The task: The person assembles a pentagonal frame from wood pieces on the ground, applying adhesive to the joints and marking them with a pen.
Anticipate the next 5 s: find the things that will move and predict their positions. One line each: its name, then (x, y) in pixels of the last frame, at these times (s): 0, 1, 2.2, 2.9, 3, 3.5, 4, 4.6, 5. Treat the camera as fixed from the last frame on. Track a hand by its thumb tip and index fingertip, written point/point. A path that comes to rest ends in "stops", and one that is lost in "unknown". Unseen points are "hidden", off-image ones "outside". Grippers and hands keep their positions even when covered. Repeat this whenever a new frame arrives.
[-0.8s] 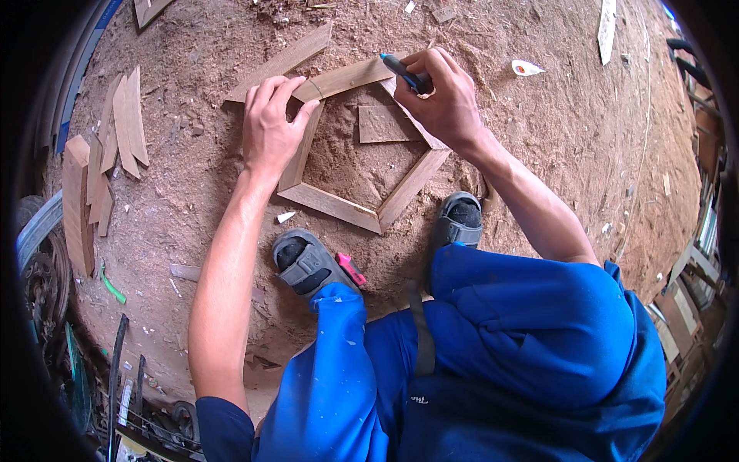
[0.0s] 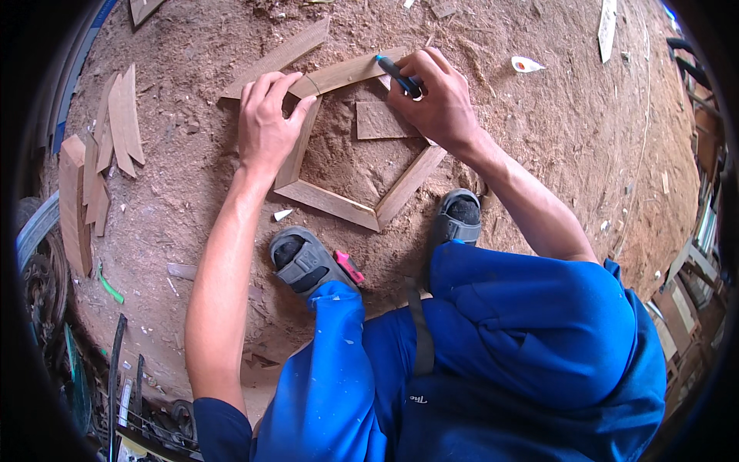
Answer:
blue and black marker pen: (400, 76) (380, 109) (339, 99) (338, 90) (337, 89) (337, 93) (352, 105) (334, 91) (341, 100)
right hand: (393, 86)/(407, 77) (377, 118)/(390, 105) (340, 117)/(346, 99) (341, 110)/(349, 92) (342, 109)/(349, 92) (339, 110)/(347, 95) (354, 122)/(363, 108) (335, 109)/(345, 93) (344, 118)/(352, 104)

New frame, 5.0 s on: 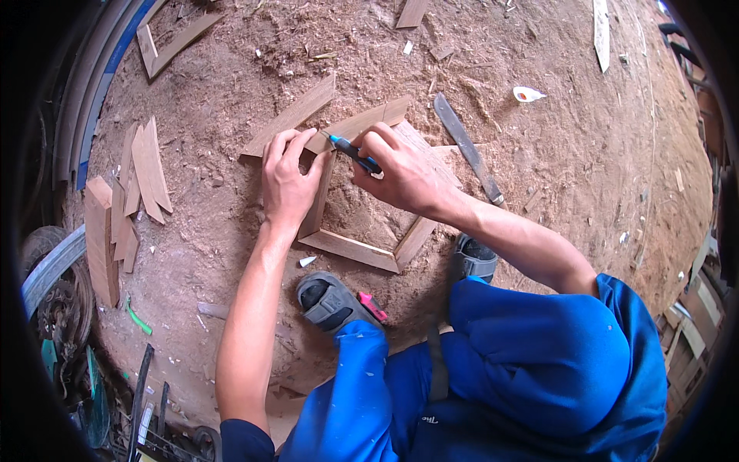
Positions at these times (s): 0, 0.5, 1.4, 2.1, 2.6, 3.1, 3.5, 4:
blue and black marker pen: (354, 154) (416, 187) (485, 162) (526, 153) (519, 154) (520, 152) (529, 132) (530, 126)
wooden strip with pen marks: (359, 124) (361, 123) (349, 122) (351, 123) (350, 124) (349, 124) (346, 121) (343, 127)
left hand: (324, 155)/(312, 131) (328, 149)/(316, 123) (318, 155)/(307, 132) (320, 158)/(308, 136) (318, 161)/(307, 142) (321, 160)/(306, 142) (315, 157)/(298, 138) (316, 160)/(301, 148)
right hand: (358, 170)/(365, 157) (421, 204)/(430, 188) (474, 178)/(483, 164) (514, 154)/(522, 151) (508, 153)/(516, 157) (507, 154)/(517, 156) (516, 136)/(525, 139) (516, 129)/(523, 130)

